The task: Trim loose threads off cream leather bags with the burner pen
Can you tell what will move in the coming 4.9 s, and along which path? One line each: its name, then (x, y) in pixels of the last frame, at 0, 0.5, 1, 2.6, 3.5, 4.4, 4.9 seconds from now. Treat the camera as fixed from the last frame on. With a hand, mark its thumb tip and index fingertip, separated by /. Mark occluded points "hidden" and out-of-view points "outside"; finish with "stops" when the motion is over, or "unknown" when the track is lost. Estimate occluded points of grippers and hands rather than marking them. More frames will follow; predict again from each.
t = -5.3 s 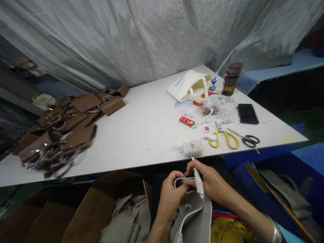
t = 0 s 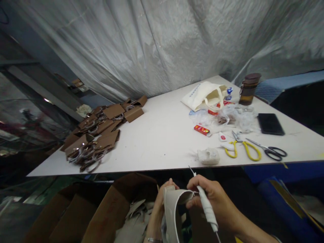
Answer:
cream leather bag: (175, 213) (186, 209) (190, 194) (192, 174) (197, 177) stops
white wrapped burner pen: (207, 206) (206, 206) (216, 194) (231, 149) (214, 159) stops
small white glue bottle with red label: (228, 146) (228, 146) (228, 146) (228, 144) (210, 153) (208, 152) (207, 152)
left hand: (168, 176)/(169, 178) (190, 208)/(195, 189) (195, 184)/(198, 186) (186, 166)/(186, 171) (193, 167)/(192, 174) (190, 167)/(190, 175) (190, 168)/(190, 174)
right hand: (187, 201)/(190, 197) (186, 195)/(190, 199) (200, 181)/(195, 184) (233, 145)/(228, 140) (218, 156)/(208, 153) stops

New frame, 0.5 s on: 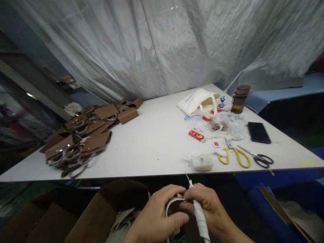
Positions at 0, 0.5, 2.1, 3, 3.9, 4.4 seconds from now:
cream leather bag: (180, 219) (183, 202) (186, 181) (191, 184) stops
white wrapped burner pen: (200, 216) (210, 203) (224, 155) (208, 166) stops
small white glue bottle with red label: (221, 153) (221, 153) (222, 150) (204, 159) (202, 158) (201, 158)
left hand: (184, 219)/(190, 197) (189, 192)/(192, 194) (180, 173)/(180, 177) (187, 173)/(186, 180) (185, 174)/(184, 181) (184, 174)/(184, 181)
right hand: (180, 204)/(184, 208) (194, 189)/(189, 192) (226, 151)/(222, 146) (212, 162)/(203, 159) stops

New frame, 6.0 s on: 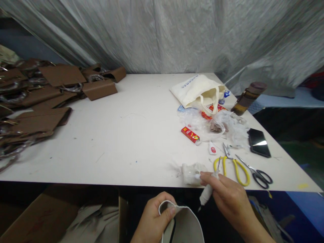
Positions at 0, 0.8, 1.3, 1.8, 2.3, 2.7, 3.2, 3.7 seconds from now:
cream leather bag: (182, 225) (189, 222) (188, 221) (188, 220) (189, 226) (189, 226) (188, 232) (186, 240)
white wrapped burner pen: (208, 190) (239, 178) (226, 166) (231, 171) (235, 198) (224, 200) (223, 201) (227, 202)
small white glue bottle with red label: (201, 177) (233, 168) (221, 162) stops
right hand: (215, 184)/(201, 178) (234, 171)/(235, 167) (223, 164)/(223, 160) (234, 167)/(229, 157) (213, 186)/(209, 184) (206, 187)/(203, 185) stops

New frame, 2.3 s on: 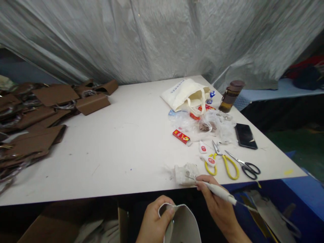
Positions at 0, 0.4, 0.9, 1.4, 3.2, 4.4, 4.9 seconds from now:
cream leather bag: (181, 225) (181, 225) (181, 231) (179, 239) hidden (164, 239) (166, 241)
white wrapped burner pen: (220, 192) (210, 196) (210, 196) (213, 197) (214, 189) (201, 193) (196, 191)
left hand: (176, 206)/(175, 213) (175, 206)/(174, 212) (174, 215)/(178, 212) (175, 215)/(177, 215) unknown
right hand: (200, 183)/(198, 182) (194, 185)/(191, 184) (193, 186)/(191, 185) (194, 187)/(192, 186) (196, 181)/(193, 183) (185, 192)/(181, 201) (179, 192)/(178, 202)

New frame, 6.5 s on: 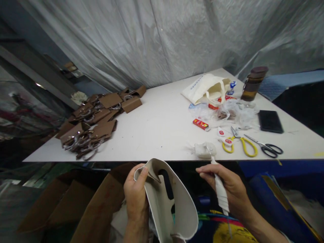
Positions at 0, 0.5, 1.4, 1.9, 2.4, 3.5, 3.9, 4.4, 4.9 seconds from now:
cream leather bag: (170, 201) (156, 194) (163, 199) (163, 201) (163, 204) (171, 201) (191, 183) (154, 179) (193, 185)
white wrapped burner pen: (220, 189) (210, 201) (192, 221) (190, 207) (189, 207) (224, 199) (230, 165) (223, 153) (219, 154)
left hand: (149, 167)/(146, 167) (129, 171)/(127, 171) (139, 192)/(138, 191) (140, 196)/(139, 195) (140, 196)/(138, 195) (143, 178)/(143, 178) (167, 168)/(166, 169) (151, 157)/(148, 161) (190, 169)/(190, 168)

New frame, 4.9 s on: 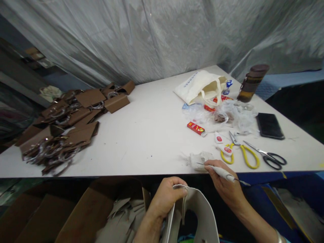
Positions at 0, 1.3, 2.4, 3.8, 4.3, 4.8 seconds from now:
cream leather bag: (191, 217) (183, 216) (188, 221) outside (152, 224) (153, 225)
white wrapped burner pen: (222, 173) (217, 180) (215, 170) (245, 234) outside (184, 242)
left hand: (187, 193)/(187, 190) (186, 189)/(185, 187) (189, 193)/(187, 190) (119, 194)/(114, 193) (119, 210)/(118, 213) (128, 214)/(121, 211)
right hand: (208, 167)/(205, 167) (201, 178)/(198, 185) (201, 170)/(202, 181) (216, 208)/(213, 199) (180, 236)/(175, 228) (186, 230)/(174, 231)

